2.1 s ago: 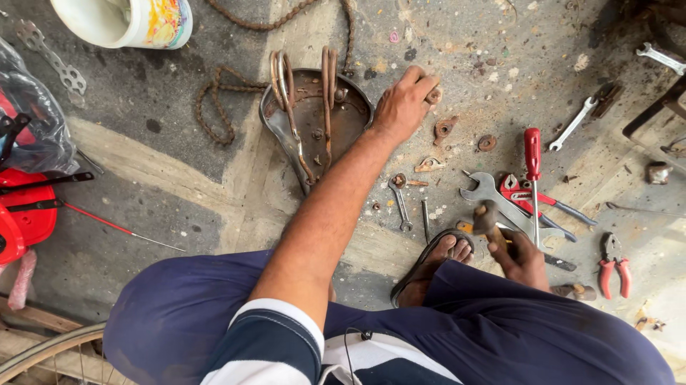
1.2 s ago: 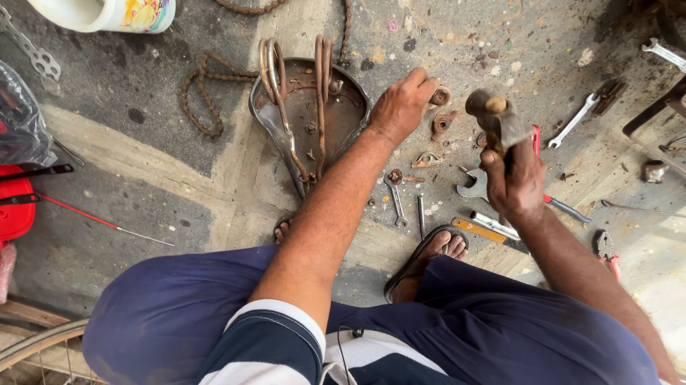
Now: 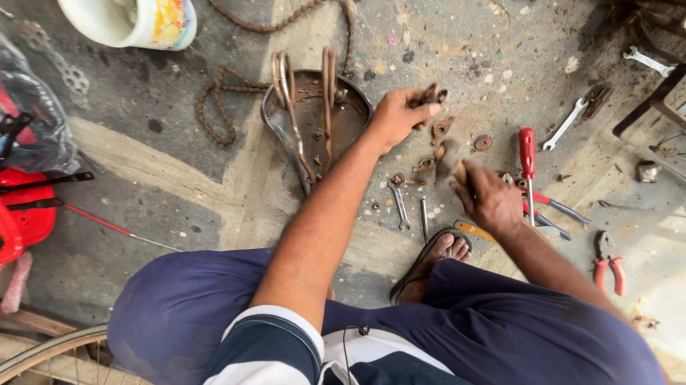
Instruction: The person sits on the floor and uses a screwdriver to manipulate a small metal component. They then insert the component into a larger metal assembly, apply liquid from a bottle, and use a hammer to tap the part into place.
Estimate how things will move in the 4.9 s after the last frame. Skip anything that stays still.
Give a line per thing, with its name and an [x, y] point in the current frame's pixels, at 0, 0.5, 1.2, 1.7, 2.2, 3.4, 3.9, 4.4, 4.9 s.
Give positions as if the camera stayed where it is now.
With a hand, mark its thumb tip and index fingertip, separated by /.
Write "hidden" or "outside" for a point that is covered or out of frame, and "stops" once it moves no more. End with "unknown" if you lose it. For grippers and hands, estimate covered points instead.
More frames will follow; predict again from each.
wooden-handled hammer: [458, 170] [446, 220] stops
bicycle saddle with rusty springs: [314, 120] [314, 120] [314, 120] [314, 120] [308, 136] [303, 141] [303, 139] [306, 138] [297, 137]
rusty ring-shaped seat clamp: [431, 97] [440, 128] [288, 135] [299, 139] [290, 138] [285, 137] [288, 135] [291, 137] [286, 138]
rusty clamp plate: [442, 128] [442, 128] [442, 128] [433, 125] [425, 121] [306, 137] [308, 134] [312, 134] hidden
left hand: [436, 111]/[433, 102] [437, 149]/[442, 133] [281, 123]/[294, 131] [303, 153]/[308, 133] [293, 152]/[298, 128] [283, 150]/[291, 127] [289, 144]/[296, 125] [295, 150]/[295, 126] [297, 149]/[298, 134]
right hand: [454, 184]/[467, 167] [454, 152]/[461, 121] [291, 164]/[281, 142] [410, 114]/[419, 112] [414, 133]/[429, 120] [293, 146]/[295, 133] [292, 139]/[301, 134] [295, 140]/[299, 133] [366, 122]/[373, 112]

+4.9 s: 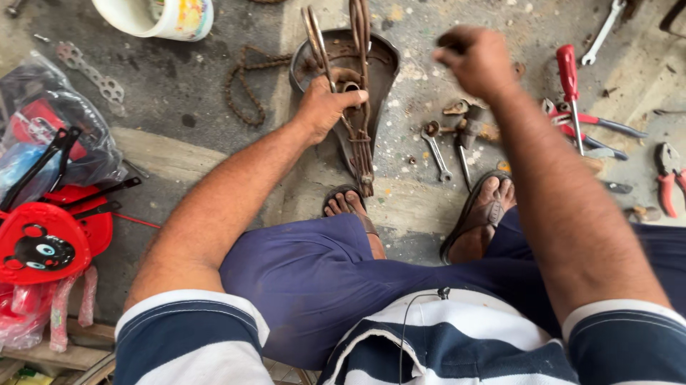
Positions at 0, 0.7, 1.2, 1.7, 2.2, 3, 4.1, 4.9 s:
bicycle saddle with rusty springs: [348, 96] [354, 98] [355, 96] [352, 96] [352, 96] [352, 98] [340, 99] [311, 111]
long rusty bolt: [439, 129] [401, 82] [386, 81] [379, 90] [376, 91] [375, 92] hidden hidden
left hand: [365, 99]/[362, 83] [363, 99]/[366, 80] [362, 95]/[366, 82] [359, 95]/[360, 81] [359, 96]/[361, 79] [360, 97]/[363, 82] [362, 106]/[354, 82] [320, 145]/[346, 125]
right hand: [435, 55]/[439, 44] [413, 69]/[412, 64] [401, 73]/[406, 76] [394, 82]/[400, 90] [387, 82]/[393, 90] [379, 90]/[374, 85] [384, 79]/[378, 62] [365, 180]/[378, 170]

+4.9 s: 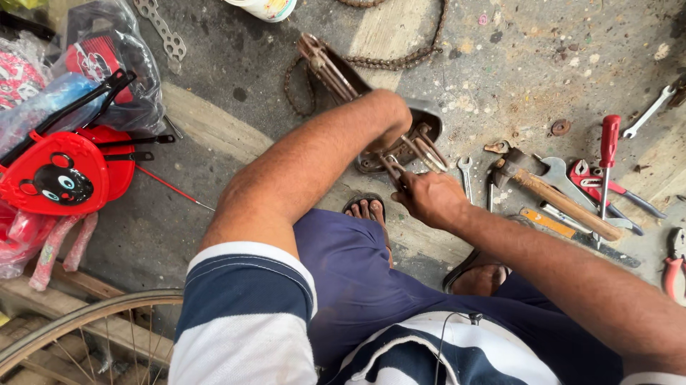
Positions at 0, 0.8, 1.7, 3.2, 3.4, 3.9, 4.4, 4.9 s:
bicycle saddle with rusty springs: [375, 112] [365, 124] [358, 117] stops
rusty clamp plate: [496, 147] [496, 147] [496, 147] [396, 126] [383, 121] [381, 129] [380, 129] [385, 134]
left hand: [366, 147]/[393, 135] [367, 142]/[353, 123] [372, 136]/[376, 130] [365, 135]/[369, 129] [366, 135]/[372, 128] [368, 140]/[372, 129] [374, 139]/[374, 128] [371, 134]/[376, 130]
right hand: [398, 192]/[412, 187] [406, 163]/[416, 149] [381, 155]/[387, 127] [393, 126]/[391, 109] [381, 122]/[378, 107] [376, 123]/[371, 118] [374, 125]/[376, 123] [384, 132]/[383, 126]

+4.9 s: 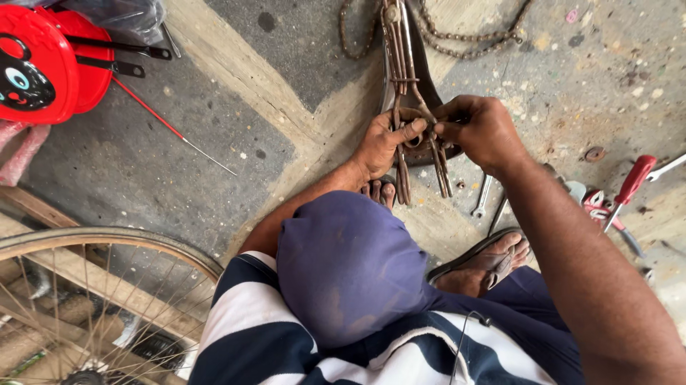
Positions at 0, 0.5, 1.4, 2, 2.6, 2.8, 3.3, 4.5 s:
bicycle saddle with rusty springs: [411, 103] [410, 104] [414, 108] [413, 104] [428, 84] [430, 83] [425, 82] [423, 90]
round rusty washer: [594, 154] [594, 154] [594, 154] [594, 154] [600, 151] [602, 150] [529, 114] [443, 121]
left hand: [420, 123]/[423, 119] [418, 124]/[423, 121] [424, 118]/[429, 119] [433, 124]/[430, 121] [432, 116]/[430, 106] [437, 114]/[436, 103] [434, 112]/[432, 104] [430, 104]/[434, 107]
right hand: [439, 126]/[437, 118] [441, 127]/[434, 126] [427, 132]/[424, 130] [433, 158]/[439, 142] [592, 161]/[603, 160] [598, 140]/[608, 132] [534, 108]/[532, 101] [447, 125]/[443, 112]

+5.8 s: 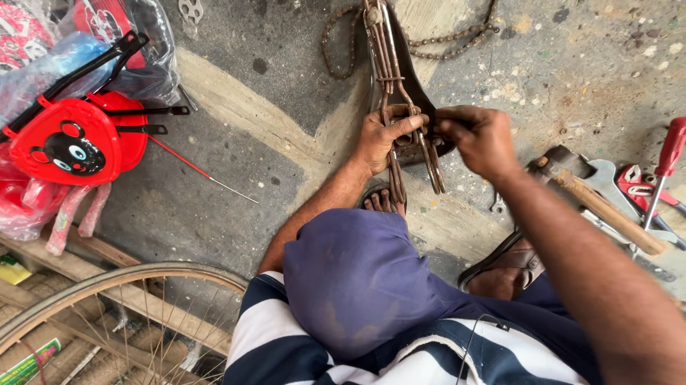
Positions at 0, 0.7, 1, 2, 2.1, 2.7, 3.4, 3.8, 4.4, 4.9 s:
small rusty nut: [436, 128] [424, 126] [424, 124] [446, 119] [446, 118] [448, 117] [453, 117] [453, 122] [425, 124] [426, 123]
right hand: [442, 124]/[436, 113] [429, 128]/[426, 116] [429, 123]/[427, 117] [457, 121]/[448, 106] [456, 121]/[449, 108] [451, 127]/[457, 107] [463, 119]/[456, 107] [464, 123]/[454, 113] [429, 129]/[426, 118] [431, 127]/[429, 117]

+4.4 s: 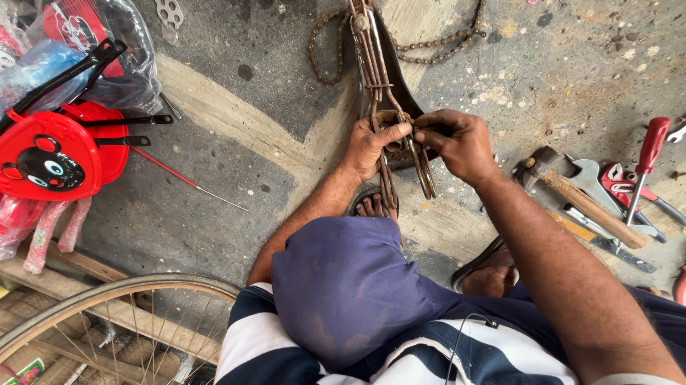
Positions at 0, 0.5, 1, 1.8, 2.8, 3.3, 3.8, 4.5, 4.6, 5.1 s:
bicycle saddle with rusty springs: [387, 104] [387, 104] [388, 104] [386, 110] [388, 109] [388, 109] [388, 109] [389, 117] stops
green-labelled plastic oil bottle: hidden hidden hidden hidden hidden hidden outside [484, 152] [477, 151] [471, 150]
left hand: [403, 128]/[405, 121] [405, 129]/[407, 123] [406, 129]/[406, 121] [395, 113]/[402, 127] [329, 107]/[342, 123] outside outside [392, 156]/[351, 120] [399, 159]/[352, 117] [400, 160]/[355, 117]
right hand: [418, 135]/[415, 124] [421, 133]/[418, 123] [417, 114]/[430, 138] [413, 110]/[422, 125] [521, 78]/[508, 100] [473, 125]/[484, 124] [443, 96]/[457, 65] [482, 173]/[506, 131] [471, 168]/[492, 127] [472, 172]/[492, 129]

